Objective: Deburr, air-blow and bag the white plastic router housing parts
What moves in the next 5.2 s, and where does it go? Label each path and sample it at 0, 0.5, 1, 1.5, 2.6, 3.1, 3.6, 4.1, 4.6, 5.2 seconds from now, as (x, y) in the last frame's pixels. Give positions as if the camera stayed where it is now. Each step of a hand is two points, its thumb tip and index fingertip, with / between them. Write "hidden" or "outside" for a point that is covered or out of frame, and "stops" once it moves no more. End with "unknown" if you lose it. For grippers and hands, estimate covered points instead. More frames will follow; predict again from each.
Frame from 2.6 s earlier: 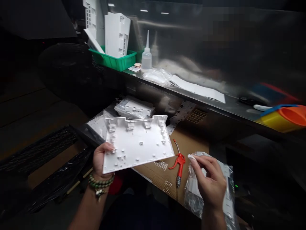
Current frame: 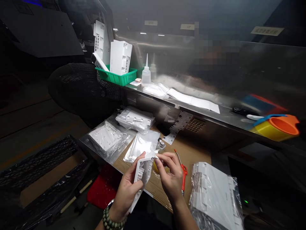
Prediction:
white plastic router housing: (142, 178) (143, 182) (135, 185) (125, 195) (84, 200) (81, 197) (93, 184) (130, 206) (146, 200) (192, 198)
orange air blow gun: (184, 173) (184, 173) (184, 173) hidden outside outside (154, 196) (173, 175) (168, 149) (168, 149)
small white wipe: (155, 155) (170, 154) hidden hidden (162, 161) stops
left hand: (147, 179)/(145, 154) (131, 186)/(131, 156) (111, 194)/(126, 159) (96, 209)/(115, 166) (68, 222)/(78, 204) (66, 206)/(70, 197) (72, 193)/(75, 185) (116, 198)/(126, 186) (129, 188)/(136, 185) (143, 155)/(153, 152)
right hand: (159, 160)/(156, 157) (168, 155)/(168, 153) (168, 166)/(168, 164) unknown

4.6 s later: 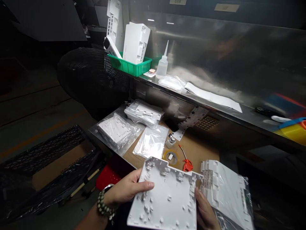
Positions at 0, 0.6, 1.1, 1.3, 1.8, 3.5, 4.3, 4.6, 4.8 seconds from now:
white plastic router housing: (165, 195) (205, 195) (208, 197) (206, 195) (203, 184) (164, 168) (175, 186) (173, 186) (171, 184)
left hand: (154, 184)/(158, 181) (154, 150)/(165, 147) (154, 158)/(157, 151) (148, 156)/(149, 153) (150, 147)/(150, 146) (155, 150)/(160, 143) (160, 164)/(169, 164) (153, 162)/(156, 164) (149, 161)/(153, 156)
right hand: (195, 188)/(184, 187) (230, 215)/(225, 208) (234, 223)/(228, 215) (231, 218)/(225, 210) (232, 208)/(224, 198) (184, 175)/(176, 172) (186, 197)/(181, 193) (183, 198)/(181, 189) (179, 196)/(177, 183)

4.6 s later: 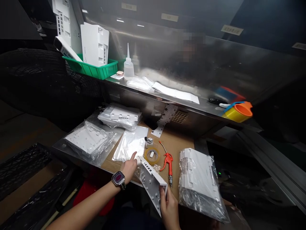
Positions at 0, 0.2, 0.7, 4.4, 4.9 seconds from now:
white plastic router housing: (152, 182) (148, 180) (158, 175) (135, 159) (145, 159)
left hand: (132, 164)/(136, 165) (128, 164)/(133, 158) (136, 167)/(148, 153) (73, 155)/(109, 132) unknown
right hand: (160, 190)/(159, 182) (155, 189)/(154, 178) (168, 189)/(165, 176) (175, 162)/(171, 155) (182, 165)/(183, 156)

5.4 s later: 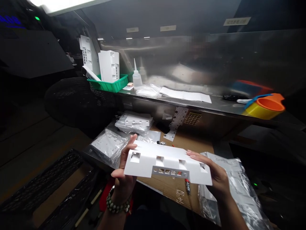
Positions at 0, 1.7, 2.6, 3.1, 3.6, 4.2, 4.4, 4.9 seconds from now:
white plastic router housing: (167, 165) (118, 154) (130, 148) (131, 151) (136, 153) (137, 152) (133, 151) (146, 159)
small white wipe: hidden (163, 143) (121, 164) (120, 173) (121, 180) (125, 182) (169, 168) (181, 148)
left hand: (111, 168)/(134, 147) (101, 160)/(101, 152) (121, 151)/(127, 141) (126, 156)/(132, 146) (127, 158)/(134, 146) (123, 160)/(128, 145) (100, 155)/(111, 144) (97, 164)/(127, 148)
right hand: (196, 169)/(192, 159) (163, 144)/(165, 142) (126, 169)/(121, 164) (127, 175)/(120, 171) (130, 180)/(124, 177) (131, 187)/(127, 181) (169, 167)/(167, 164) (181, 149)/(178, 147)

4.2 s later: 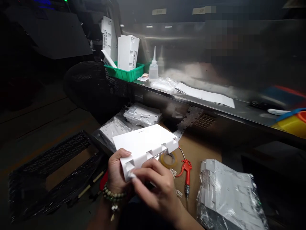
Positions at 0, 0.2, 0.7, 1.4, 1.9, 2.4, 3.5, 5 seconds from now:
white plastic router housing: (145, 146) (140, 144) (153, 155) (152, 162) (155, 161) (159, 163) (165, 145) (166, 149)
small white wipe: (131, 174) (180, 171) (191, 150) (196, 156) (199, 158) (195, 160) (160, 161) (152, 168)
left hand: (131, 151)/(136, 137) (109, 142)/(120, 133) (106, 150)/(135, 140) (141, 165)/(141, 160) (140, 163)/(146, 163) (120, 164)/(141, 160) (155, 146)/(159, 128) (158, 158)/(155, 131)
right hand: (137, 181)/(133, 174) (180, 170)/(178, 166) (192, 151)/(188, 149) (197, 157)/(193, 155) (201, 160)/(195, 157) (197, 162)/(192, 161) (163, 165)/(162, 159) (159, 171)/(151, 172)

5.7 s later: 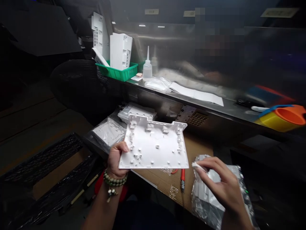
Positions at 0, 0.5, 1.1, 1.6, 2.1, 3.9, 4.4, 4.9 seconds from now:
white plastic router housing: (154, 144) (146, 149) (143, 163) (148, 168) (152, 169) (129, 185) (94, 179) (89, 197)
orange air blow gun: (183, 173) (183, 173) (183, 173) (183, 173) hidden hidden (177, 176) (136, 200)
small white wipe: (195, 165) (193, 168) (193, 141) (183, 150) (163, 150) hidden (158, 159) (158, 159)
left hand: (127, 151)/(140, 128) (121, 153)/(124, 127) (115, 166)/(123, 141) (124, 173)/(127, 144) (152, 179)/(150, 147) (76, 189)/(109, 155) (72, 195)/(79, 183) (83, 210)/(83, 206)
right hand: (198, 169)/(197, 166) (195, 170)/(191, 166) (196, 144)/(192, 141) (186, 152)/(183, 151) (168, 155)/(165, 152) unknown

